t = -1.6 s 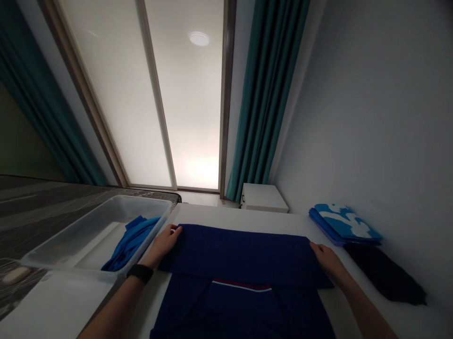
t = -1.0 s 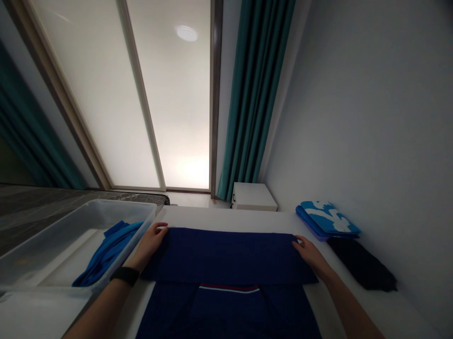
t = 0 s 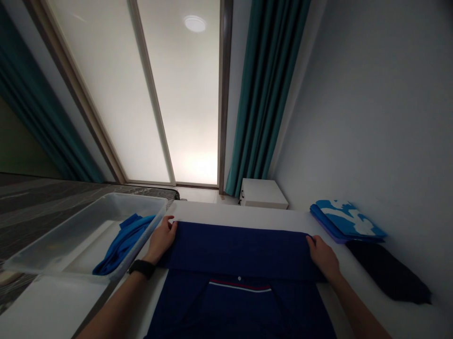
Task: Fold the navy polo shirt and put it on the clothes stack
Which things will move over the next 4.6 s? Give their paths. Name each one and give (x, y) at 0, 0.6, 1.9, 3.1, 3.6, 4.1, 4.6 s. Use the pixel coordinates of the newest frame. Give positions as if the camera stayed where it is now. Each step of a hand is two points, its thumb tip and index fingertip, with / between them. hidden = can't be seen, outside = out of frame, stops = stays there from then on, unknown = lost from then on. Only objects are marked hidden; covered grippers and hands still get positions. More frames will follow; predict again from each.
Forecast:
left hand: (176, 221)/(174, 217) (175, 221)/(176, 219) (176, 226)/(179, 222) (175, 226)/(179, 219) (195, 240)/(195, 225) (195, 238)/(192, 223) (194, 238)/(191, 223)
right hand: (308, 237)/(309, 243) (307, 237)/(309, 242) (240, 238)/(234, 232) (219, 223)/(218, 222) (200, 242)/(204, 228) (220, 242)/(223, 228) (243, 242)/(243, 228)

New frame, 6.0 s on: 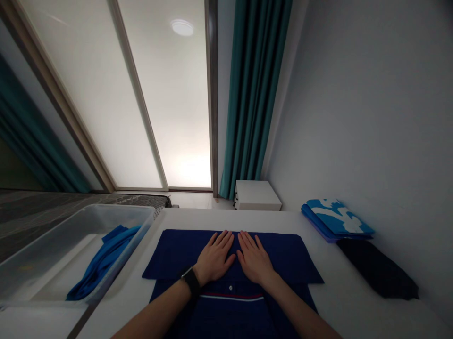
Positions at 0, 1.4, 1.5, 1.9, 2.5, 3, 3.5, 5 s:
navy polo shirt: (231, 281) (231, 281) (231, 281) (231, 281) (232, 271) (230, 254) stops
left hand: (235, 255)/(237, 236) (222, 250)/(224, 234) (212, 246)/(214, 233) (183, 235)/(189, 229) unknown
right hand: (238, 249)/(237, 234) (287, 246)/(289, 235) (287, 246)/(289, 235) (273, 241)/(269, 231) (268, 235)/(267, 225) (264, 224)/(263, 216) (249, 243)/(243, 233) (278, 224)/(275, 223)

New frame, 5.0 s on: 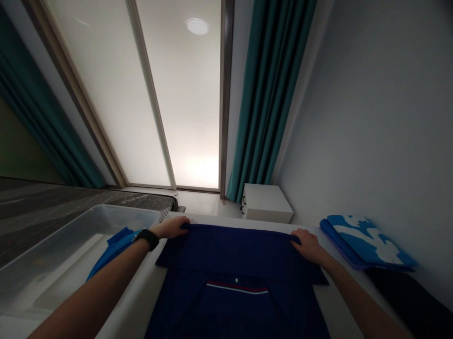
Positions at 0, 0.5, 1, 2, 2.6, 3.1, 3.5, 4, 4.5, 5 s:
navy polo shirt: (238, 275) (238, 284) (240, 331) outside outside stops
left hand: (186, 231)/(188, 228) (178, 232)/(182, 227) (141, 307)/(152, 297) (125, 336)/(152, 325) outside/(209, 323) (225, 322)/(231, 290) (201, 310)/(203, 279) (186, 304)/(180, 274) (181, 304)/(181, 274) (224, 318)/(230, 287)
right hand: (292, 241)/(289, 238) (304, 242)/(303, 242) (349, 330)/(339, 317) outside outside/(281, 337) (224, 317)/(224, 285) (228, 319)/(236, 285) (228, 319)/(236, 285) (228, 317)/(236, 284) (241, 322)/(244, 288)

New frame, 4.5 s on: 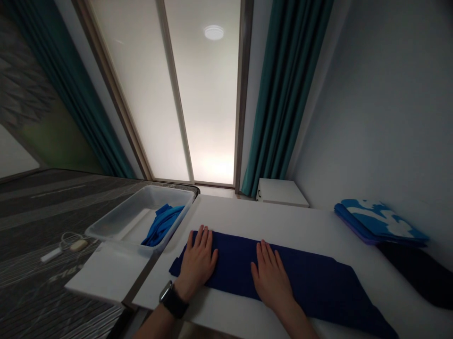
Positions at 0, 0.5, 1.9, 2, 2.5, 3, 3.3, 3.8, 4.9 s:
navy polo shirt: (270, 274) (270, 274) (265, 270) (263, 269) (265, 267) (269, 209) (266, 243) (263, 260) (258, 257)
left hand: (217, 249)/(215, 232) (250, 261)/(253, 244) (222, 242)/(229, 232) (219, 242)/(225, 233) (209, 242)/(211, 240) (213, 204)/(211, 205) (198, 237)/(203, 241) (191, 265)/(200, 261) (218, 225)/(213, 232)
right hand: (253, 262)/(257, 244) (263, 264)/(265, 246) (308, 257)/(297, 247) (308, 257)/(301, 250) (326, 262)/(316, 255) (324, 220)/(324, 223) (340, 272)/(327, 266) (352, 307)/(336, 299) (299, 239)/(303, 247)

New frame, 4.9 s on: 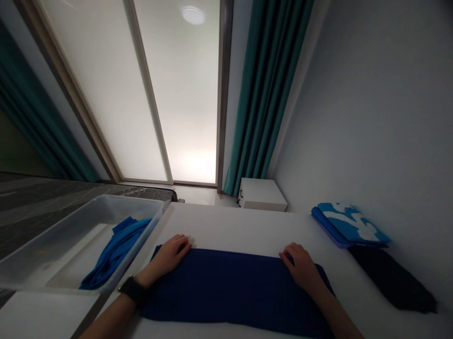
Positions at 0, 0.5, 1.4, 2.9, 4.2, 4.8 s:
left hand: (192, 244)/(186, 253) (192, 244)/(185, 253) (193, 250)/(196, 246) (183, 246)/(180, 254) (262, 307)/(257, 267) (255, 297)/(256, 264)
right hand: (281, 252)/(284, 260) (287, 256)/(292, 269) (246, 279)/(247, 256) (254, 279)/(256, 256) (261, 275)/(264, 255) (287, 274)/(296, 256)

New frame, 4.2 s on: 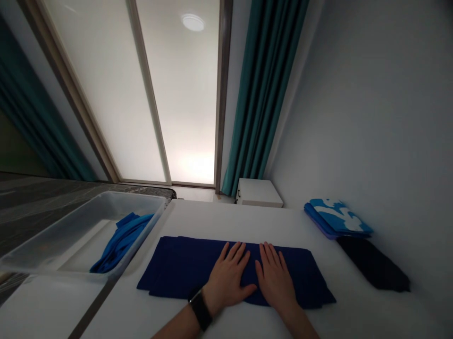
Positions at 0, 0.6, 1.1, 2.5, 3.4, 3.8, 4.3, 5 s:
navy polo shirt: (235, 270) (235, 270) (235, 270) (226, 257) (220, 258) (217, 258) (221, 264) (234, 261)
left hand: (257, 287)/(253, 254) (251, 280)/(252, 252) (246, 272)/(248, 248) (213, 255)/(215, 239) (198, 245)/(202, 242) (192, 244)/(189, 249) (195, 254)/(197, 255) (203, 274)/(214, 262)
right hand: (257, 262)/(260, 245) (281, 261)/(289, 245) (280, 261)/(292, 247) (255, 244)/(257, 230) (242, 238)/(251, 226) (213, 246)/(223, 229) (231, 243)/(240, 229) (237, 234)/(240, 221)

